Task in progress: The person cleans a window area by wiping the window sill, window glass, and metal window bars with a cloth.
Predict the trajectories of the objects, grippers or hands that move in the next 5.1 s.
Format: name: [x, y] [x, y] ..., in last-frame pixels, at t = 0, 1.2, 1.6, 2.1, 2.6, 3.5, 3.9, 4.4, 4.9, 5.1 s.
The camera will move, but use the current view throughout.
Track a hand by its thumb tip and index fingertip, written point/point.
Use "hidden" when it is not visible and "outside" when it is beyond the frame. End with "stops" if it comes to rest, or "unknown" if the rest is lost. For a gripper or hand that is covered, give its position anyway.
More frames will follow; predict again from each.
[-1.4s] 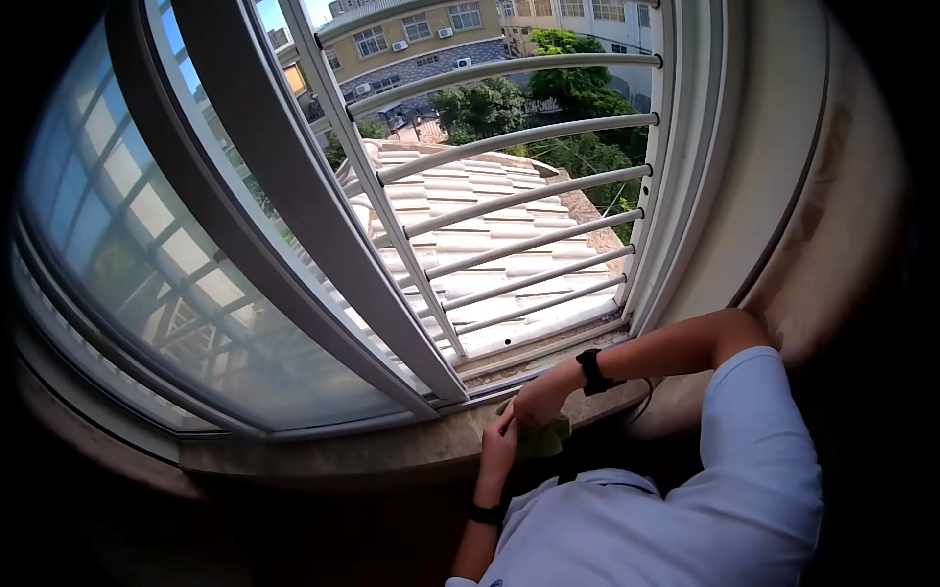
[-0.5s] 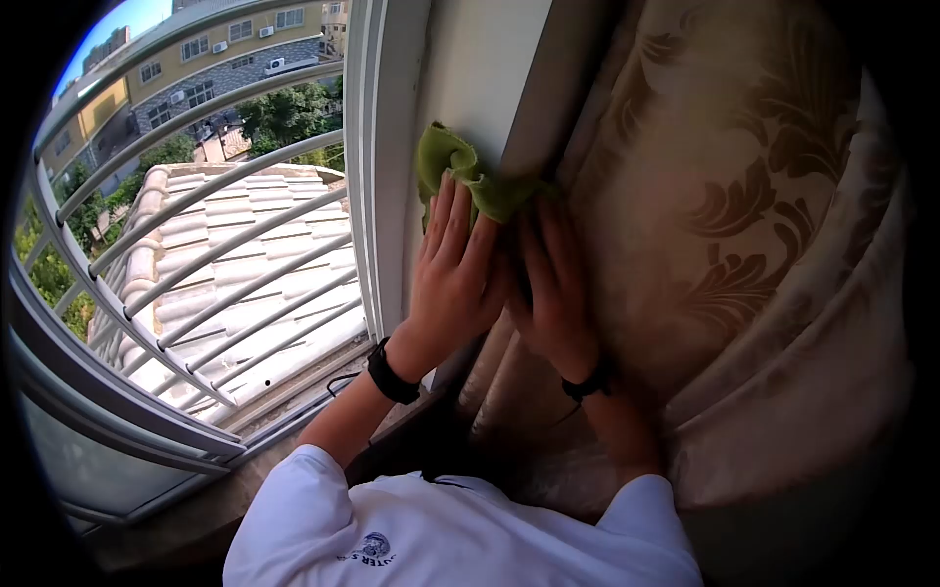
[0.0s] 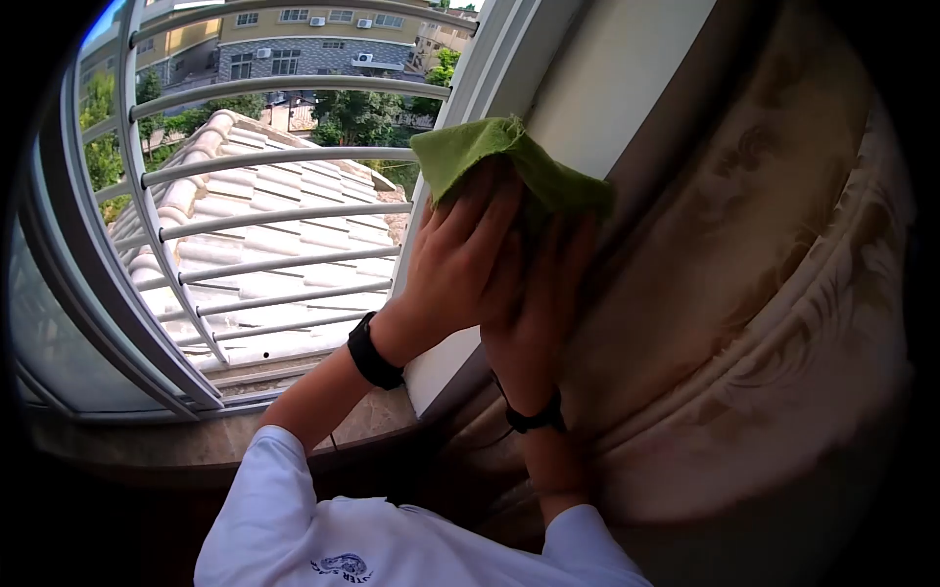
green cleaning cloth: [514, 173] [346, 414] [285, 436] [307, 430] [301, 430] [220, 436] [238, 439] [265, 434] [312, 423] [326, 424]
left hand: [513, 237]/[516, 170] [316, 440]/[316, 400] [281, 462]/[267, 437] [302, 445]/[280, 418] [292, 444]/[276, 415] [211, 450]/[200, 428] [235, 468]/[220, 435] [270, 462]/[256, 431] [314, 458]/[309, 424] [322, 459]/[320, 425]
right hand: [498, 273]/[557, 215] [342, 435]/[340, 404] [318, 464]/[303, 441] [334, 452]/[326, 431] [319, 469]/[313, 444] [230, 457]/[218, 433] [257, 465]/[244, 443] [286, 462]/[276, 443] [331, 447]/[319, 429] [355, 441]/[345, 425]

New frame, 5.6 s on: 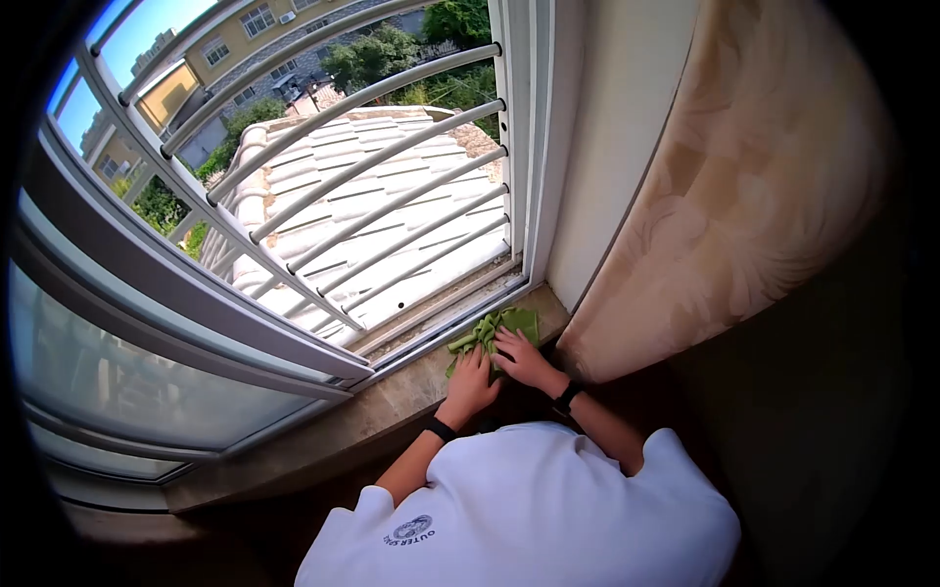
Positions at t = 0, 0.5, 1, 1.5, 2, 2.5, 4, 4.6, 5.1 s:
green cleaning cloth: [493, 335] [400, 183] [333, 137] [362, 122] [362, 123] [321, 137] [366, 185] [436, 381] [439, 373]
left hand: [500, 382]/[488, 351] [434, 246]/[407, 196] [298, 133]/[289, 136] [321, 123]/[308, 126] [306, 140]/[291, 128] [297, 190]/[291, 161] [345, 201]/[324, 179] [438, 412]/[420, 389] [441, 391]/[417, 377]
right hand: [493, 358]/[491, 341] [443, 225]/[432, 188] [320, 96]/[342, 104] [367, 62]/[394, 82] [371, 63]/[398, 76] [344, 109]/[360, 112] [353, 168]/[357, 166] [471, 388]/[459, 370] [476, 377]/[467, 364]

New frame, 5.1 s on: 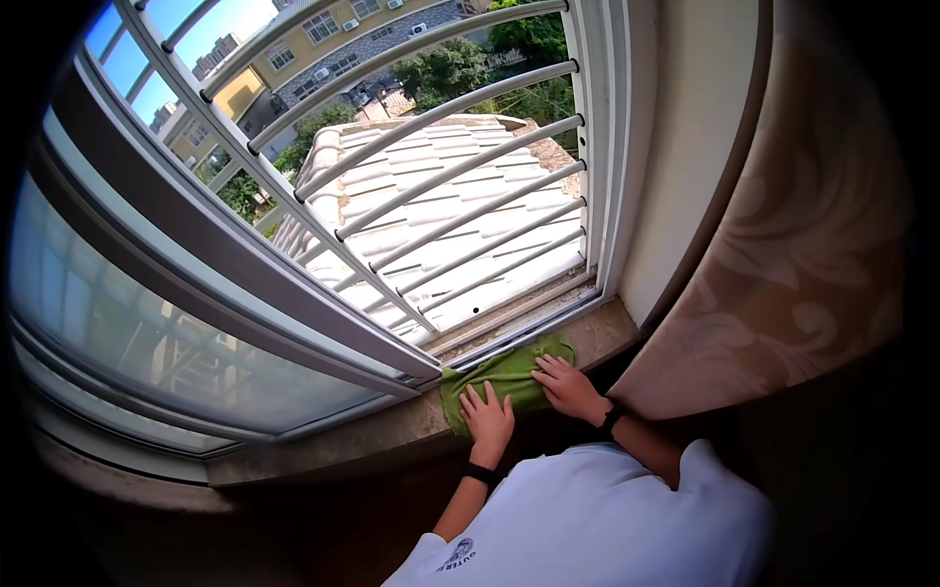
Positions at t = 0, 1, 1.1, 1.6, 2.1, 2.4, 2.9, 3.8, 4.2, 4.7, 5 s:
green cleaning cloth: [508, 379] [521, 375] [522, 377] [507, 379] [481, 392] [422, 419] [348, 445] [255, 466] [232, 470] [221, 467] [232, 470]
left hand: [508, 396]/[485, 381] [534, 401]/[523, 377] [525, 398]/[512, 378] [509, 399]/[495, 374] [494, 404]/[479, 384] [430, 427]/[408, 411] [358, 451]/[339, 440] [260, 472]/[253, 466] [235, 474]/[229, 469] [224, 472]/[220, 464] [236, 480]/[231, 467]
right hand: [544, 386]/[537, 372] [551, 384]/[541, 370] [556, 382]/[547, 366] [545, 387]/[534, 364] [517, 412]/[499, 386] [459, 445]/[432, 415] [394, 469]/[361, 442] [280, 494]/[261, 468] [250, 492]/[234, 469] [230, 485]/[221, 468] [238, 476]/[233, 463]

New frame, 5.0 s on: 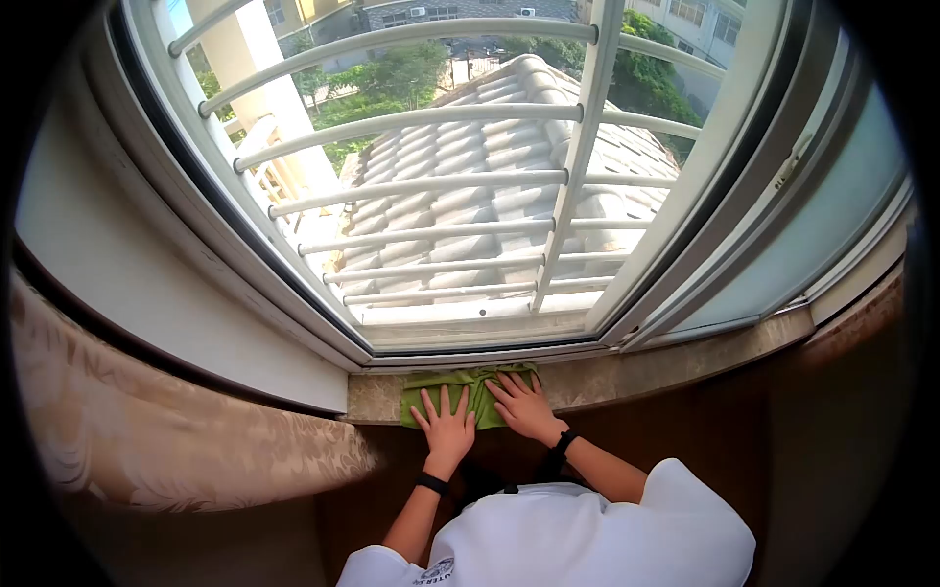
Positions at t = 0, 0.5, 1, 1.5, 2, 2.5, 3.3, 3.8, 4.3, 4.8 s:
green cleaning cloth: [473, 395] [570, 378] [582, 377] [574, 380] [564, 387] [618, 310] [618, 55] [593, 221] [585, 194] [569, 40]
left hand: [472, 414]/[466, 389] [561, 404]/[568, 379] [574, 400]/[577, 374] [568, 404]/[569, 377] [564, 415]/[563, 392] [597, 343]/[615, 295] [512, 110]/outside [525, 271]/[526, 216] [550, 236]/[548, 180] [504, 119]/[486, 38]
right hand: [497, 407]/[489, 382] [583, 390]/[585, 368] [601, 389]/[604, 366] [602, 399]/[600, 376] [581, 411]/[573, 391] [640, 376]/[620, 321] [684, 130]/[704, 52] [667, 245]/[663, 210] [633, 247]/[637, 204] [638, 168]/[647, 85]

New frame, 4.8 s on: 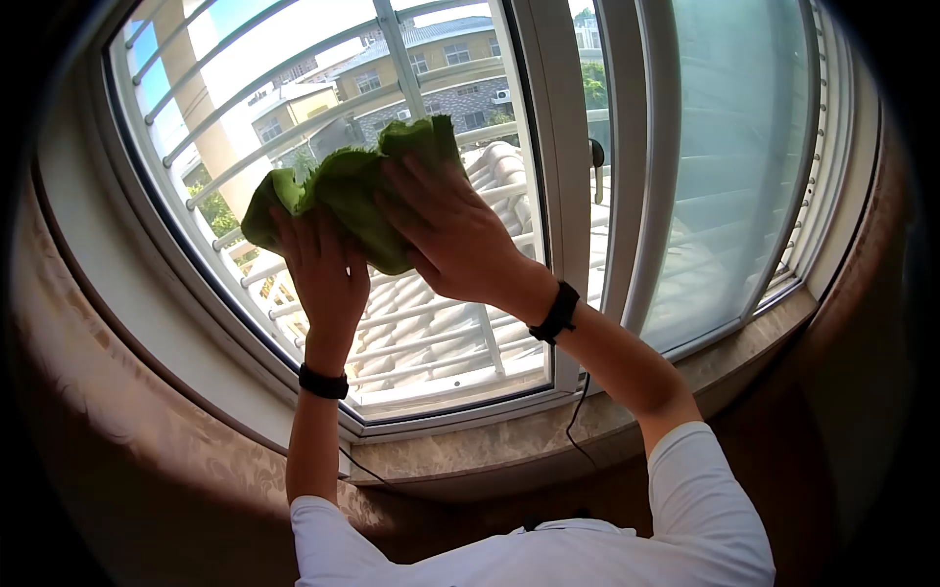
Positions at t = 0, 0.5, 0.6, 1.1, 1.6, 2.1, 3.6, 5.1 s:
green cleaning cloth: [352, 188] [396, 148] [414, 144] [522, 172] [550, 339] [538, 436] [432, 454] [441, 459]
left hand: [349, 241]/[322, 201] [359, 180]/[336, 130] [391, 174]/[358, 121] [529, 199]/[520, 142] [556, 364]/[550, 329] [534, 461]/[518, 443] [423, 469]/[414, 448] [429, 474]/[421, 452]
right hand: [413, 243]/[383, 197] [477, 135]/[471, 82] [485, 144]/[494, 71] [556, 244]/[580, 193] [565, 387]/[577, 351] [568, 454]/[570, 431] [479, 429]/[478, 425] [519, 445]/[520, 441]

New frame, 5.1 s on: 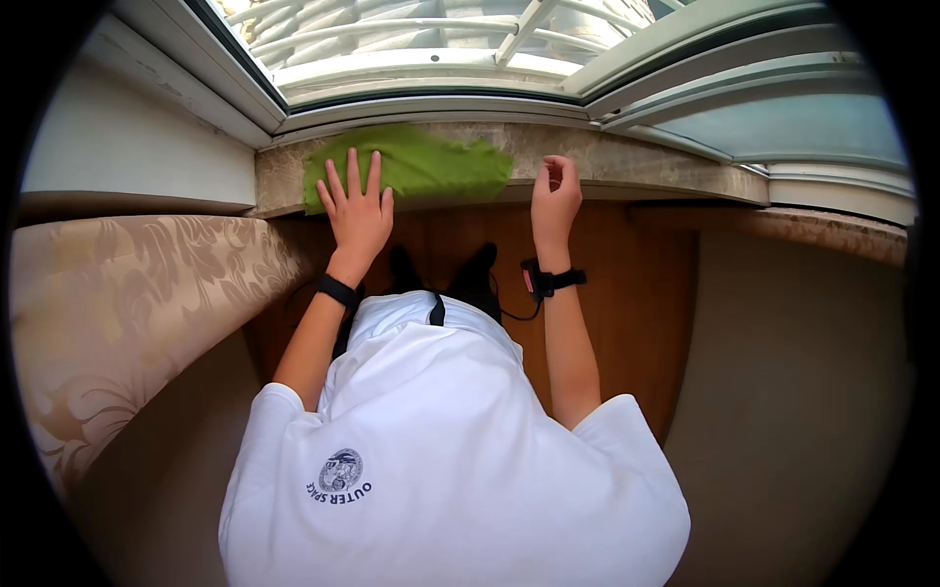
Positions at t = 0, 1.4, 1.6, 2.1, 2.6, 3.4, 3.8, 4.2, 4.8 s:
green cleaning cloth: [408, 166] [488, 158] [498, 158] [616, 163] [681, 172] [707, 181] [729, 179] [743, 185] [752, 190]
left hand: [387, 190]/[378, 154] [461, 204]/[467, 167] [479, 184]/[480, 147] [591, 205]/[612, 169] [658, 198]/[678, 176] [687, 205]/[704, 186] [722, 199]/[725, 188] [734, 203]/[735, 193] [744, 192]/[746, 177]
right hand: [543, 167]/[545, 162] [515, 167]/[518, 143] [514, 186]/[517, 159] [625, 177]/[634, 161] [686, 178]/[691, 168] [714, 200]/[712, 186] [733, 189]/[731, 176] [749, 197]/[748, 183] [757, 196]/[758, 191]

